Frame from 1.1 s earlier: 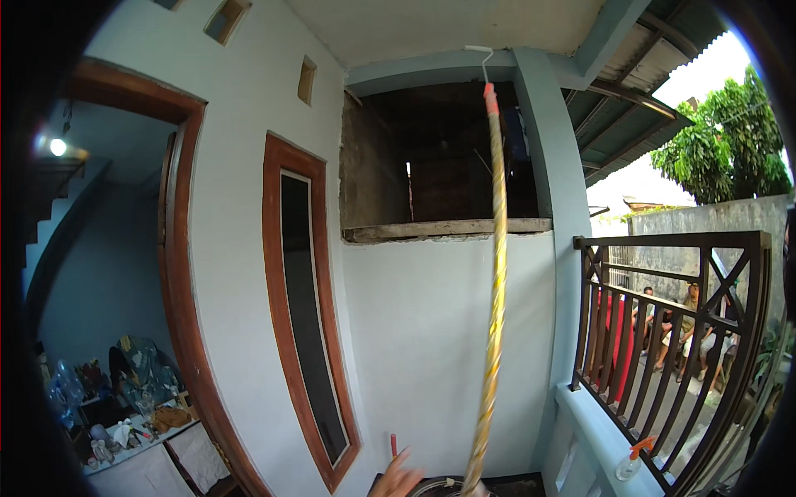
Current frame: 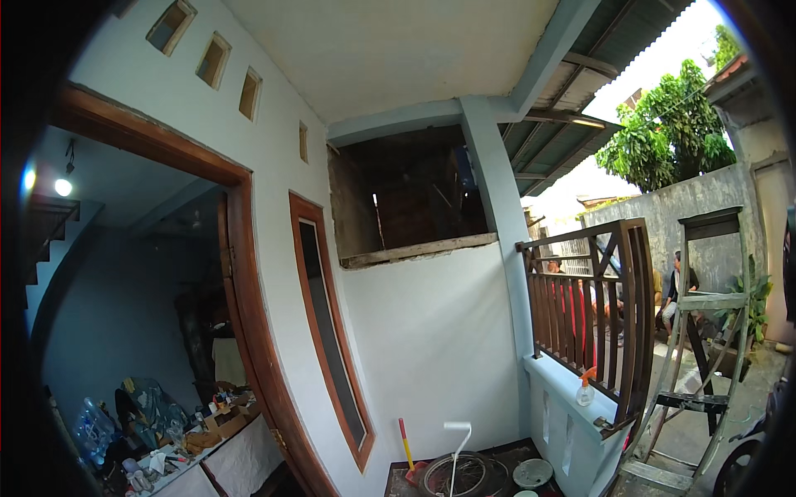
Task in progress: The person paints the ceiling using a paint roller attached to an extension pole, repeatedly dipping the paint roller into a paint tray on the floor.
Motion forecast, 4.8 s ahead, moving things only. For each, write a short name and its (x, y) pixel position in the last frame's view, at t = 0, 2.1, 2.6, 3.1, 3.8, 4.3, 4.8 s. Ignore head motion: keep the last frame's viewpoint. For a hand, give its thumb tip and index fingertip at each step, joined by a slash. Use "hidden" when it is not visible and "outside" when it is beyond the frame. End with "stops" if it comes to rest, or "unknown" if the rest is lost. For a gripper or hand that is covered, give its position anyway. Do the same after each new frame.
paint roller on yellow extension pole: (453, 478) outside hidden hidden hidden hidden outside

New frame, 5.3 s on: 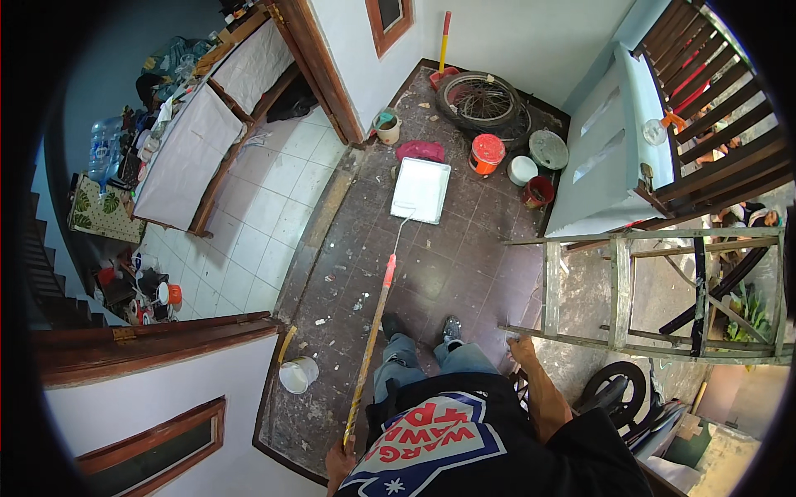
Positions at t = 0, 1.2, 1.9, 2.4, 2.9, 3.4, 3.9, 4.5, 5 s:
paint roller on yellow extension pole: (373, 335) (384, 338) (392, 297) (391, 342) (402, 304) (475, 149) (427, 216) (375, 397) (382, 278)
left hand: (352, 436)/(349, 446) (360, 443)/(356, 455) (370, 391)/(366, 402) (364, 449)/(359, 459) (368, 397)/(359, 398) (296, 181)/(285, 173) (301, 383)/(286, 369) (357, 472)/(351, 476) (256, 378)/(247, 374)
right hand: (508, 337)/(510, 338) (509, 341)/(512, 342) (515, 338)/(518, 338) (513, 341)/(516, 342) (519, 315)/(518, 309) (577, 37)/(578, 29) (439, 200)/(422, 215) (396, 340)/(395, 341) (334, 244)/(337, 245)

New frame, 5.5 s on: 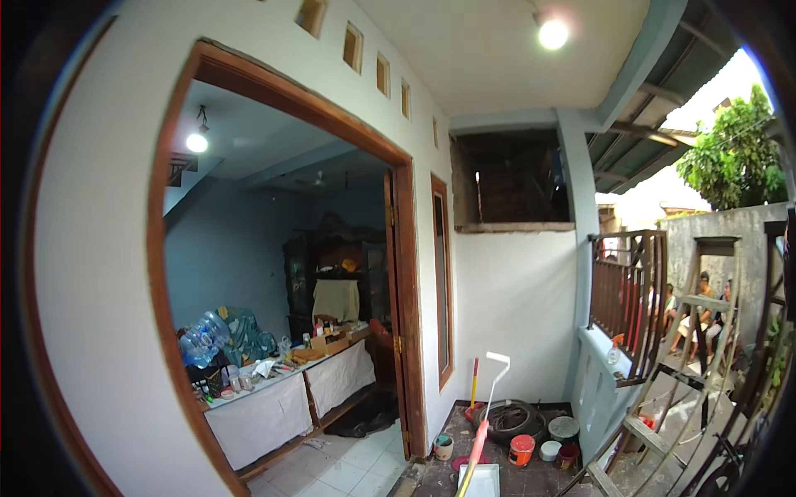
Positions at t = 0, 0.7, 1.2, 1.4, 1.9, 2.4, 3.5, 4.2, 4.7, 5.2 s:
paint roller on yellow extension pole: (469, 475) (479, 365) (472, 279) (464, 168) (475, 95) (472, 66) (440, 47) (469, 116) (374, 27) (317, 36)
left hand: outside outside outside (510, 404)/(498, 396) (517, 188)/(502, 200) (528, 140)/(512, 153) (512, 204)/(499, 221) (509, 202)/(502, 206) (463, 166)/(461, 199) (312, 339)/(382, 252)
right hand: outside (451, 462)/(445, 470) (462, 368)/(461, 385) (476, 211)/(479, 240) (479, 115)/(481, 129) (477, 80)/(482, 90) (459, 87)/(465, 100) (474, 129)/(479, 139) (426, 53)/(436, 64) (380, 71)/(390, 90)

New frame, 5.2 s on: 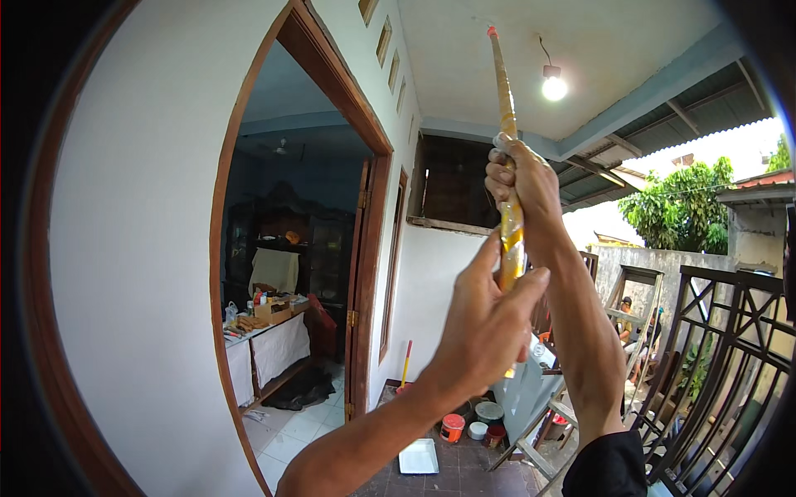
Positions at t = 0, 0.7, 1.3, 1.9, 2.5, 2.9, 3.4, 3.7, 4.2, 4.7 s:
paint roller on yellow extension pole: (507, 118) (466, 149) (489, 149) (471, 149) (470, 150) (501, 127) (532, 109) (544, 111) (546, 112) (575, 130)
left hand: (552, 269)/(538, 246) (481, 220)/(477, 219) (517, 258)/(501, 235) (486, 218)/(483, 215) (488, 228)/(488, 221) (535, 270)/(518, 237) (569, 279)/(544, 240) (588, 290)/(560, 249) (592, 317)/(556, 266) (615, 384)/(565, 311)
right hand: (506, 139)/(506, 152) (463, 157)/(466, 165) (492, 161)/(492, 173) (469, 156)/(471, 164) (473, 161)/(474, 169) (507, 147)/(504, 159) (523, 133)/(521, 149) (534, 133)/(530, 148) (543, 143)/(539, 163) (583, 169)/(571, 192)

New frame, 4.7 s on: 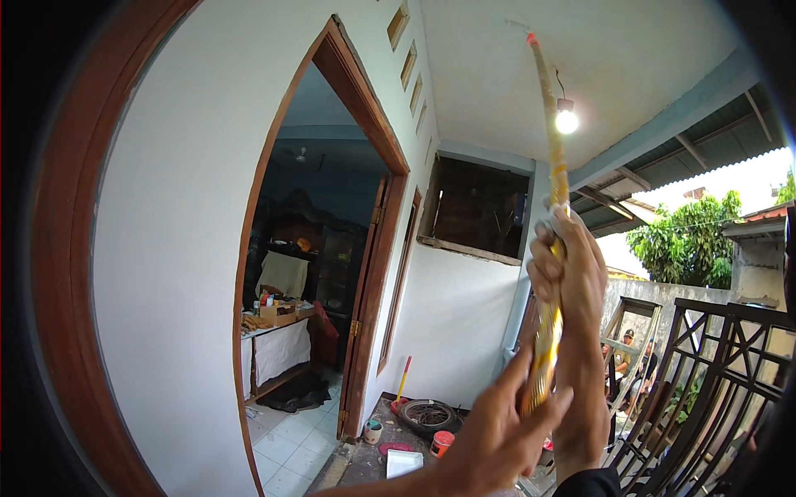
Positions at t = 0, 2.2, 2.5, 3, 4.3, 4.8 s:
paint roller on yellow extension pole: (558, 174) (567, 177) (548, 165) (607, 178) (529, 195) (536, 192)
left hand: (577, 386)/(541, 326) (601, 343)/(573, 301) (569, 260)/(563, 253) (628, 364)/(596, 315) (540, 267)/(536, 256) (552, 266)/(548, 256)
right hand: (566, 206)/(554, 225) (578, 201)/(571, 218) (542, 177)/(542, 185) (603, 210)/(595, 223) (524, 204)/(525, 211) (533, 198)/(533, 204)

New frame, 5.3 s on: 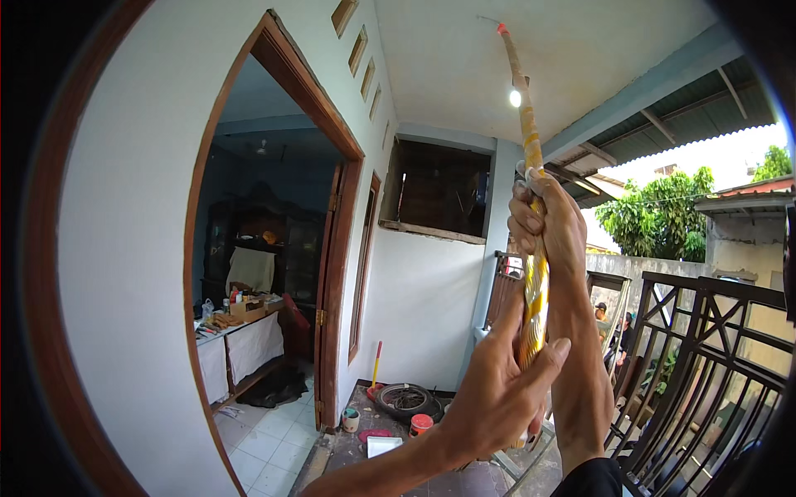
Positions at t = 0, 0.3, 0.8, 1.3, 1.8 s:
paint roller on yellow extension pole: (532, 147) (578, 155) (495, 170) (471, 170) (465, 162)
left hand: (574, 345)/(539, 288) (601, 424)/(564, 346) (513, 284)/(506, 275) (483, 269)/(478, 263) (476, 241)/(472, 238)
right hand: (543, 170)/(537, 187) (588, 201)/(573, 221) (487, 186)/(486, 195) (464, 185)/(464, 193) (462, 172)/(461, 180)

